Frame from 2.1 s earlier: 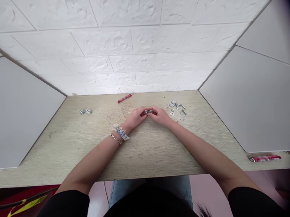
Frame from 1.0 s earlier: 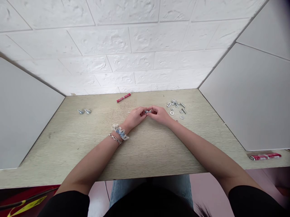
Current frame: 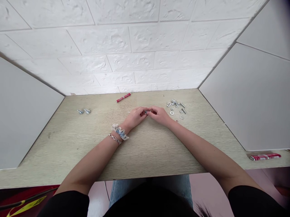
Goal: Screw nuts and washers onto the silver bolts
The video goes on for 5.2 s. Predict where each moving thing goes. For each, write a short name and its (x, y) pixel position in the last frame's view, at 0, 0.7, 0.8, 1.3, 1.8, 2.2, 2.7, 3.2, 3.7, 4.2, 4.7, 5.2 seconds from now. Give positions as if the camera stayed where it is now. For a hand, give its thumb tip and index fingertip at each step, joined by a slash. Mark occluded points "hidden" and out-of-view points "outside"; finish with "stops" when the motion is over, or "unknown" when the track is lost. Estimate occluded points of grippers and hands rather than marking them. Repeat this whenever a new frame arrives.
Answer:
silver bolt with washer and nut: (146, 112) (148, 112) (148, 112) (148, 111) (148, 111) (148, 111) (129, 106) (113, 100) (106, 102) (99, 104) (93, 106) (93, 106)
left hand: (147, 114)/(149, 110) (147, 115)/(150, 111) (147, 115)/(150, 111) (148, 115)/(150, 110) (147, 114)/(149, 110) (147, 114)/(149, 110) (147, 115)/(148, 112) (116, 100)/(116, 106) (101, 104)/(102, 106) (98, 104)/(100, 99) (135, 109)/(138, 108) (148, 117)/(148, 111)
right hand: (147, 113)/(147, 114) (148, 115)/(146, 114) (148, 114)/(146, 113) (149, 113)/(149, 114) (148, 113)/(147, 112) (148, 113)/(146, 113) (147, 114)/(148, 116) (148, 112)/(148, 116) (148, 113)/(148, 116) (150, 112)/(148, 114) (168, 103)/(167, 103) (150, 112)/(151, 114)

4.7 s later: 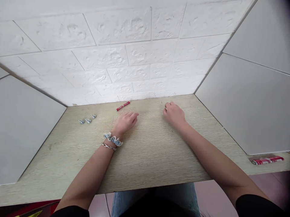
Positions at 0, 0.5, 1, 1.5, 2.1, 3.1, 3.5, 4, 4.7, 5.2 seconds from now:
silver bolt: hidden (148, 120) (145, 121) (144, 119) (136, 111) (130, 110) (142, 117) (144, 120) (145, 120) (146, 121)
flat silver washer: hidden (167, 110) (167, 110) (167, 110) (167, 110) (155, 115) (155, 116) (146, 120) stops
left hand: (135, 117)/(137, 115) (147, 124)/(147, 119) (146, 123)/(147, 120) (144, 121)/(145, 117) (137, 112)/(136, 111) (132, 110)/(132, 109) (143, 119)/(143, 116) (145, 121)/(147, 118) (146, 121)/(149, 120) (149, 123)/(151, 120)
right hand: (166, 109)/(165, 109) (149, 119)/(150, 121) (146, 120)/(148, 120) (152, 116)/(152, 114) (150, 121)/(150, 121) (156, 116)/(156, 117) (155, 118)/(156, 117) (147, 122)/(146, 122) (148, 119)/(148, 120) (148, 119)/(147, 120)

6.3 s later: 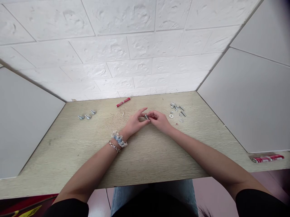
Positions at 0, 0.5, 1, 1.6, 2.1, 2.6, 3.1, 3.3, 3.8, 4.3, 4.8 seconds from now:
left hand: (150, 121)/(147, 108) (149, 120)/(140, 101) (146, 117)/(139, 101) (146, 117)/(141, 102) (146, 117)/(140, 102) (146, 116)/(143, 105) (146, 117)/(142, 105) (146, 117)/(142, 105) (146, 117)/(142, 106) stops
right hand: (149, 118)/(147, 117) (148, 118)/(148, 119) (149, 120)/(143, 111) (150, 119)/(143, 114) (151, 120)/(147, 119) (150, 121)/(145, 120) (151, 119)/(147, 116) (151, 118)/(156, 122) stops

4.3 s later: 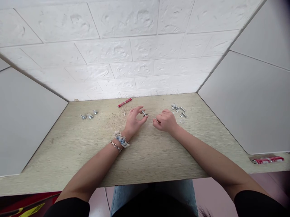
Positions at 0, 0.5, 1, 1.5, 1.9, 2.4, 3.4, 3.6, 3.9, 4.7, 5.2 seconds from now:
silver bolt: (144, 113) (144, 114) (145, 113) (145, 114) (145, 114) (145, 114) (145, 114) (144, 114) (136, 111) (142, 112) (145, 115)
flat silver washer: (145, 115) (146, 115) (146, 115) (146, 115) (146, 115) (146, 115) (146, 115) (144, 114) (137, 111) hidden hidden
left hand: (147, 117)/(144, 107) (147, 117)/(144, 108) (148, 117)/(144, 109) (148, 117)/(145, 109) (148, 117)/(145, 109) (148, 117)/(145, 109) (148, 117)/(145, 109) (146, 115)/(143, 108) (136, 106)/(136, 106) (144, 110)/(143, 114) (149, 116)/(148, 115)
right hand: (153, 119)/(159, 124) (152, 119)/(157, 123) (153, 119)/(157, 124) (152, 120)/(156, 124) (152, 120)/(155, 124) (151, 120)/(153, 123) (151, 120)/(156, 125) (151, 119)/(155, 124) (156, 115)/(157, 117) (167, 113)/(164, 112) (161, 111)/(161, 112)

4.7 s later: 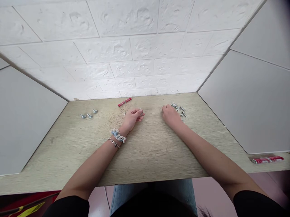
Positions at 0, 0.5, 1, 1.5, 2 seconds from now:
silver bolt: (142, 112) (144, 115) (146, 115) stops
silver hex nut: hidden hidden (157, 111) (150, 116) (149, 116)
left hand: (144, 110)/(143, 113) (148, 116)/(148, 115) (149, 116)/(149, 118) stops
right hand: (166, 112)/(163, 112) (160, 111)/(160, 112) (155, 112)/(155, 112) (150, 116)/(147, 115) (149, 117)/(147, 116)

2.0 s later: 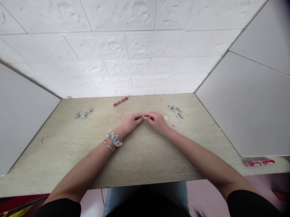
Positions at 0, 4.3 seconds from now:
right hand: (145, 117)/(143, 116) (151, 122)/(154, 106)

